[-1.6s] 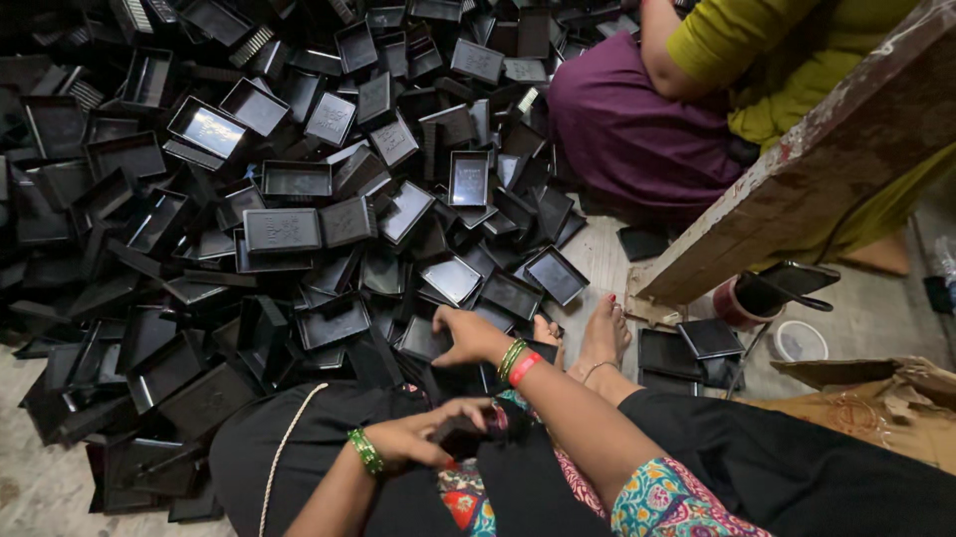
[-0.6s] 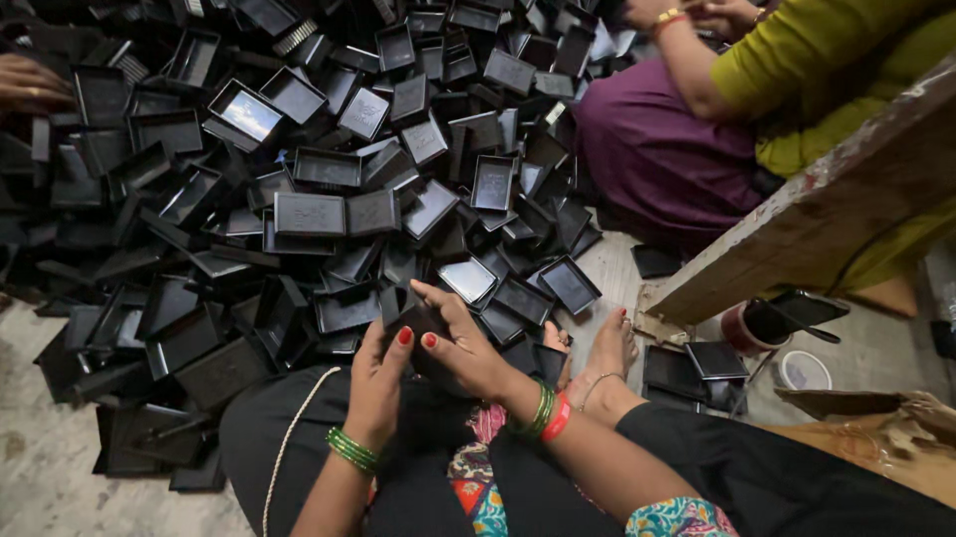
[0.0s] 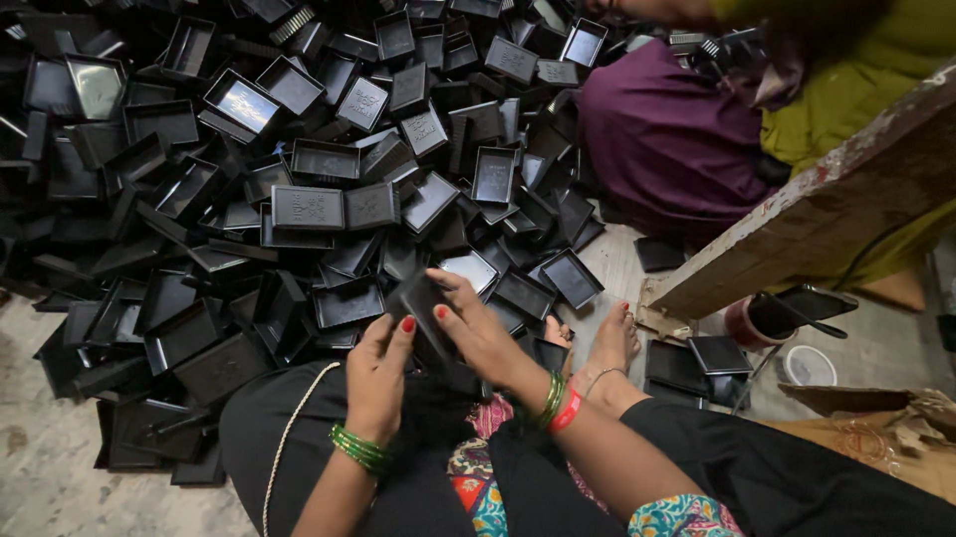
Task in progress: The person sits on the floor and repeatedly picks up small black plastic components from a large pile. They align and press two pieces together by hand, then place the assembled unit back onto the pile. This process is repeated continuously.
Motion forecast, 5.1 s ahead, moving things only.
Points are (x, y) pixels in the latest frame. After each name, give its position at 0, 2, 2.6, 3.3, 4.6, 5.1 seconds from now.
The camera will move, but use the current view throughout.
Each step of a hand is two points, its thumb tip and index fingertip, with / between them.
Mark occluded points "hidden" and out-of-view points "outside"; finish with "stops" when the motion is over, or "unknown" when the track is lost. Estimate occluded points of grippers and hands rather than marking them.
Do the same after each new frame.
black plastic case half: (409, 321) outside hidden hidden hidden hidden
black plastic case half: (429, 312) outside hidden hidden hidden hidden
black plastic case half: hidden (423, 347) (458, 302) (432, 339) hidden hidden
black plastic case half: hidden hidden (273, 379) (416, 345) hidden hidden
embossed black plastic case half: (308, 207) (308, 207) (308, 207) (308, 207) (316, 214) (350, 368)
left hand: (409, 326)/(415, 317) (62, 513)/outside (310, 383)/(264, 335) (403, 329)/(406, 301) (328, 245)/(309, 191) (334, 348)/(344, 340)
right hand: (441, 314)/(432, 278) (427, 355)/(424, 329) (439, 313)/(438, 290) (420, 314)/(419, 275) (623, 269)/(636, 254) (474, 284)/(482, 276)

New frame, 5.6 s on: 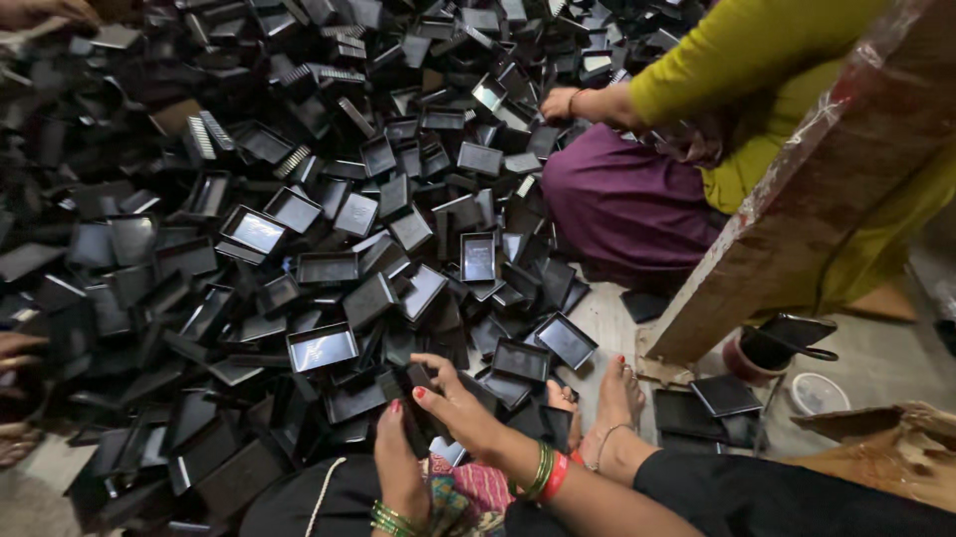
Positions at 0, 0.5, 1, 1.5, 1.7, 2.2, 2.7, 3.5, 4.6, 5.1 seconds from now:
embossed black plastic case half: (400, 403) (408, 407) (424, 415) (720, 326) hidden hidden hidden hidden hidden hidden
black plastic case half: (424, 391) (425, 400) (436, 400) (743, 317) hidden hidden hidden hidden hidden hidden
ribbed black plastic case half: (369, 301) (369, 301) (369, 301) (369, 301) (369, 301) (365, 304) (387, 434) (401, 431) (411, 429) (404, 420)
glossy black plastic case half: (420, 292) (420, 292) (420, 292) (420, 292) (420, 292) (420, 299) (445, 333) (415, 424) (426, 422) (425, 416)
left hand: (394, 411)/(407, 396) (404, 415)/(415, 396) (423, 415)/(429, 404) (476, 420)/(466, 403) (420, 362)/(402, 341) (390, 327)/(352, 289) (365, 422)/(391, 412) (379, 411)/(405, 393) (404, 411)/(416, 389) (431, 432)/(392, 384)
right hand: (418, 394)/(413, 361) (414, 402)/(413, 356) (438, 379)/(440, 357) (685, 269)/(665, 260) (905, 276)/(850, 251) (424, 331)/(440, 278) (447, 370)/(458, 295) (451, 472)/(397, 392) (445, 461)/(412, 372) (440, 448)/(419, 378)

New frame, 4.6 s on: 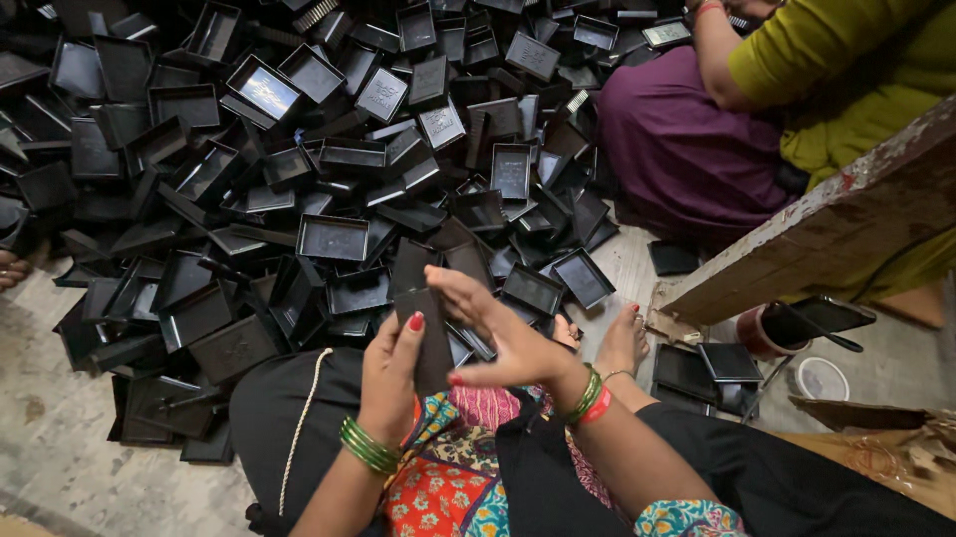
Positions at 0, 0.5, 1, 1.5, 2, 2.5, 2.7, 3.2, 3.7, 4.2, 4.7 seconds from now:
ribbed black plastic case half: (421, 340) (421, 332) (425, 330) (428, 302) (470, 327) hidden hidden hidden hidden hidden hidden
glossy black plastic case half: (436, 336) (440, 332) (443, 329) (442, 304) (478, 327) hidden hidden hidden hidden hidden hidden
black plastic case half: hidden hidden hidden hidden hidden (306, 303) (292, 327) (340, 398) (388, 304) (405, 301) (403, 305)
black plastic case half: hidden hidden hidden hidden hidden hidden (468, 270) (456, 278) (416, 298) (420, 296) (426, 302)
left hand: (411, 319)/(425, 300) (438, 347)/(405, 290) (437, 342)/(414, 291) (443, 323)/(423, 279) (473, 345)/(458, 323) (289, 288)/(287, 281) (258, 310)/(265, 307) (363, 405)/(308, 364) (396, 308)/(387, 283) (408, 323)/(401, 288) (412, 334)/(391, 286)
right hand: (451, 378)/(430, 282) (447, 364)/(435, 290) (449, 358)/(435, 284) (452, 316)/(440, 265) (507, 272)/(495, 283) unknown

